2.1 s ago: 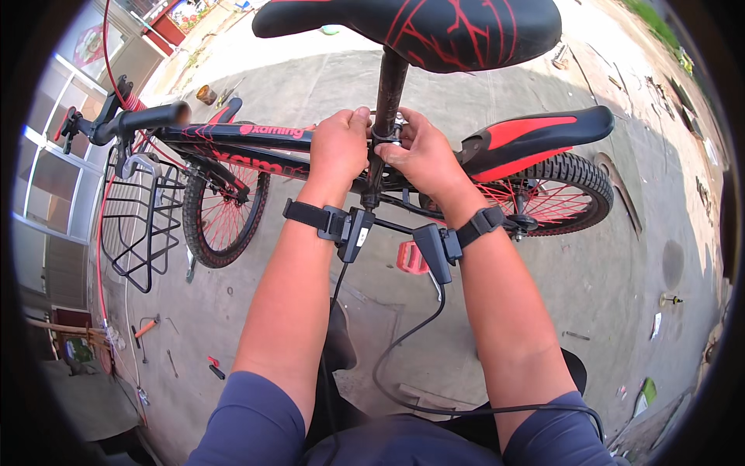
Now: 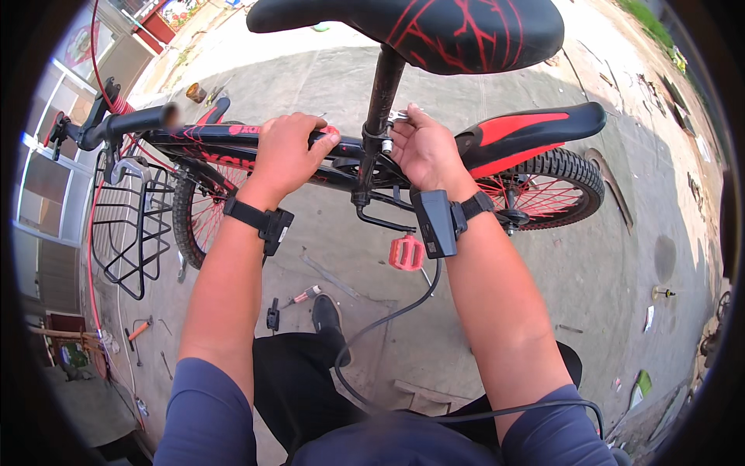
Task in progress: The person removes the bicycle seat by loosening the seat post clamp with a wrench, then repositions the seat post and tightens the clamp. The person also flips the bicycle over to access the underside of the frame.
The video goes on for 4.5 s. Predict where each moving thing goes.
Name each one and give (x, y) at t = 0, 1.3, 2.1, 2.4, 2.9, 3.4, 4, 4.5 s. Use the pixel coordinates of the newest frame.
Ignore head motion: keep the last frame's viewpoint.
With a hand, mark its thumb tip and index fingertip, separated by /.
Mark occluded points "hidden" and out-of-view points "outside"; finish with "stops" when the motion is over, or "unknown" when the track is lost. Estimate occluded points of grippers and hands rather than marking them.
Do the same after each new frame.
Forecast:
left hand: (332, 135)/(322, 127) (383, 141)/(401, 154) (382, 143)/(396, 154) (374, 142)/(393, 152) (377, 142)/(396, 152) (373, 144)/(394, 153) (377, 144)/(396, 153) (378, 145)/(401, 154)

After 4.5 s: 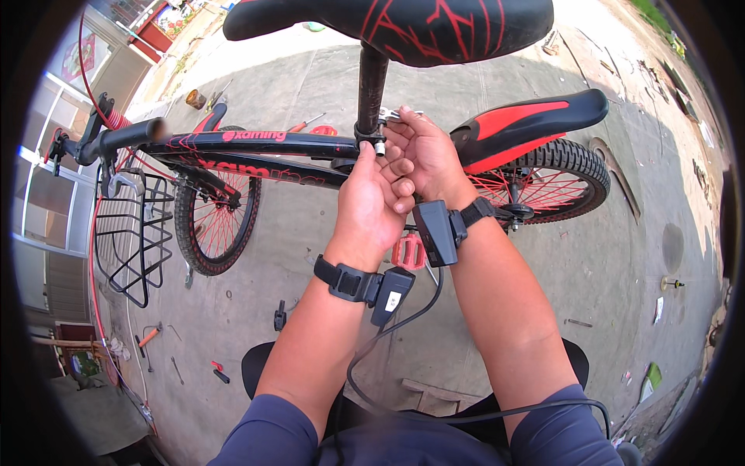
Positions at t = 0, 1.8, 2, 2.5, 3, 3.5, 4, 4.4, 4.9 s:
metal quick-release clamp bolt with lever: (385, 115) (389, 113) (389, 113) (390, 113) (389, 113) (389, 113) (389, 112) (391, 102) (428, 113)
small silver clamp nut: (380, 148) (380, 148) (380, 148) (381, 148) (380, 148) (379, 149) (381, 152) (369, 187) (352, 248)
left hand: (369, 144)/(393, 151) (376, 141)/(391, 148) (373, 142)/(388, 148) (367, 140)/(392, 149) (364, 142)/(389, 149) (367, 144)/(393, 151) (370, 146)/(389, 151) (358, 180)/(377, 189) (349, 251)/(351, 249)
right hand: (404, 109)/(397, 119) (405, 101)/(397, 114) (404, 103)/(397, 113) (405, 103)/(396, 113) (405, 102)/(397, 112) (405, 103)/(397, 112) (404, 103)/(397, 112) (407, 90)/(399, 98) (444, 96)/(448, 99)

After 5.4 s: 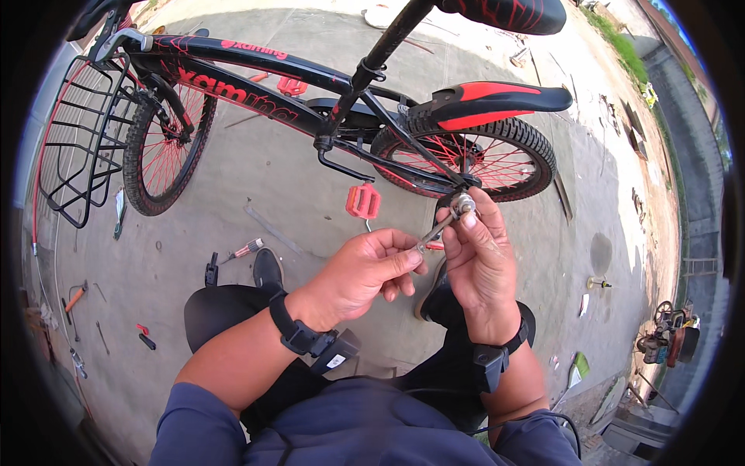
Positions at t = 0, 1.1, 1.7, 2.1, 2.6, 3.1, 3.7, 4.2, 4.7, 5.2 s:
metal quick-release clamp bolt with lever: (452, 214) (439, 226) (423, 240) (432, 250) (438, 247) (435, 251) (437, 244) (435, 240) (440, 237) (443, 237)
small silver clamp nut: (418, 248) (398, 229) (383, 234) (394, 241) (404, 242) (400, 243) (400, 244) (397, 241) (401, 238) (404, 237)
left hand: (414, 251)/(420, 248) (389, 225)/(401, 230) (387, 246)/(387, 229) (396, 251)/(397, 239) (396, 237)/(402, 242) (393, 226)/(398, 255) (396, 229)/(398, 257) (403, 247)/(399, 234) (403, 229)/(406, 243) (409, 240)/(406, 242)
right hand: (465, 215)/(468, 191) (455, 236)/(450, 214) (433, 258)/(433, 226) (424, 263)/(425, 238) (432, 250)/(435, 239) (426, 254)/(434, 240) (427, 249)/(431, 240) (426, 243)/(427, 239) stops

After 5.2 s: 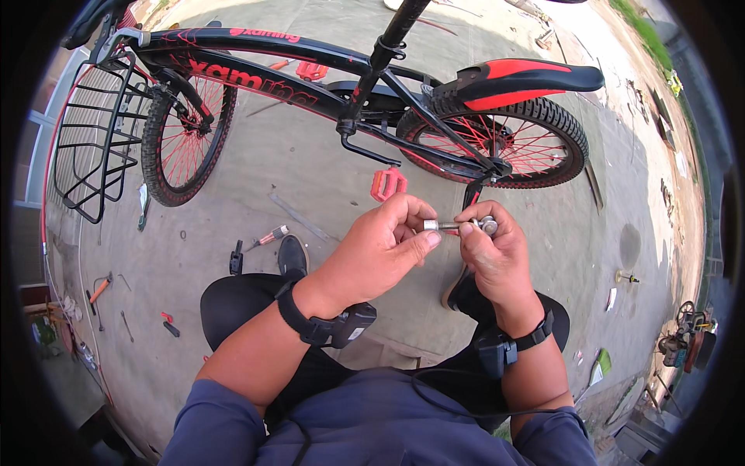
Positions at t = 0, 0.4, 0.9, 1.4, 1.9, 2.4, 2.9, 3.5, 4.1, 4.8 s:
metal quick-release clamp bolt with lever: (473, 225) (472, 226) (474, 227) (476, 226) (476, 226) (474, 225) (469, 227) (190, 225) hidden hidden
black and red bicycle seat with post: (407, 15) (407, 15) (407, 15) (407, 15) (407, 15) (407, 15) (407, 15) (407, 15) (407, 15) outside
left hand: (436, 228)/(433, 229) (432, 227)/(431, 237) (434, 223)/(434, 239) (438, 229)/(438, 241) (442, 231)/(436, 238) (439, 236)/(438, 240) (438, 231)/(434, 244) (178, 214)/(169, 226) (307, 19)/(305, 29) outside
right hand: (458, 228)/(456, 221) (459, 228)/(457, 221) (460, 227)/(460, 222) (462, 225)/(461, 221) (460, 225)/(460, 222) (460, 225)/(460, 220) (452, 232)/(448, 222) (459, 220)/(465, 185) (482, 214)/(483, 180) (499, 218)/(501, 183)

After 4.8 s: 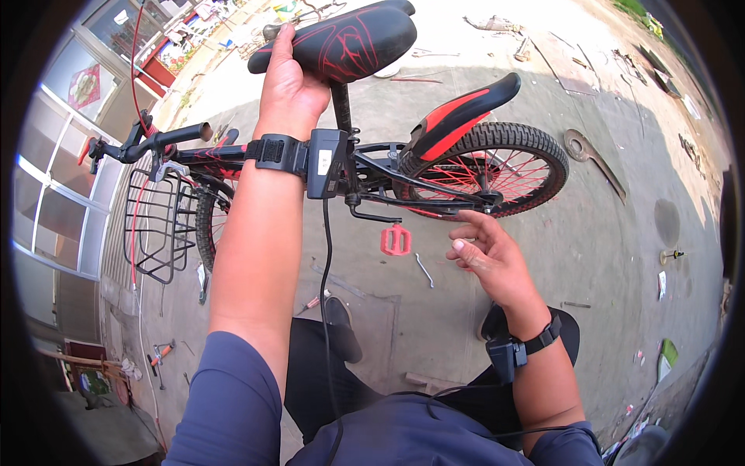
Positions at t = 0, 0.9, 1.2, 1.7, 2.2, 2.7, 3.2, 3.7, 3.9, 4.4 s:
black and red bicycle seat with post: (338, 47) (345, 49) (354, 47) (350, 45) (352, 35) (358, 27) (370, 42) (352, 40) (352, 28) (352, 27)
left hand: (287, 25)/(305, 24) (268, 47)/(303, 47) (246, 158)/(263, 162) (270, 137)/(277, 140) (275, 138)/(279, 141) stops
right hand: (457, 244)/(461, 215) (409, 186)/(435, 136) (322, 69)/(333, 56) (349, 56)/(328, 52) (335, 49)/(327, 43) (332, 41)/(332, 34) (385, 28)/(352, 15) (348, 15)/(328, 21) (345, 20)/(331, 18) (360, 15)/(332, 21)

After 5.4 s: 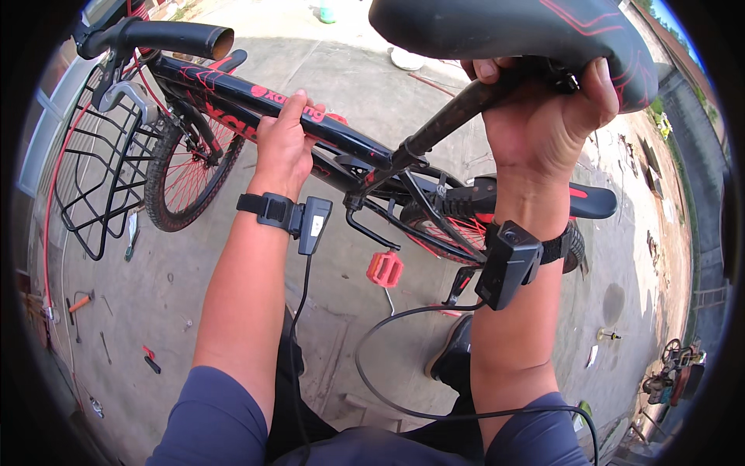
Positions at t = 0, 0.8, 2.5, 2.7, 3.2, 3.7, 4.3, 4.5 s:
black and red bicycle seat with post: (524, 33) (539, 47) (473, 16) (471, 8) outside outside outside outside
left hand: (301, 93)/(306, 100) (303, 94)/(306, 101) (482, 85)/(457, 95) (482, 79)/(453, 90) (480, 76)/(455, 89) (465, 69)/(439, 89) (479, 90)/(451, 99) (473, 71)/(445, 85)
right hand: (623, 70)/(548, 7) (606, 90)/(528, 21) (530, 236)/(556, 214) (530, 234)/(556, 214) (528, 235)/(555, 215) (524, 239)/(555, 210) (524, 243)/(553, 217) (524, 241)/(553, 216)

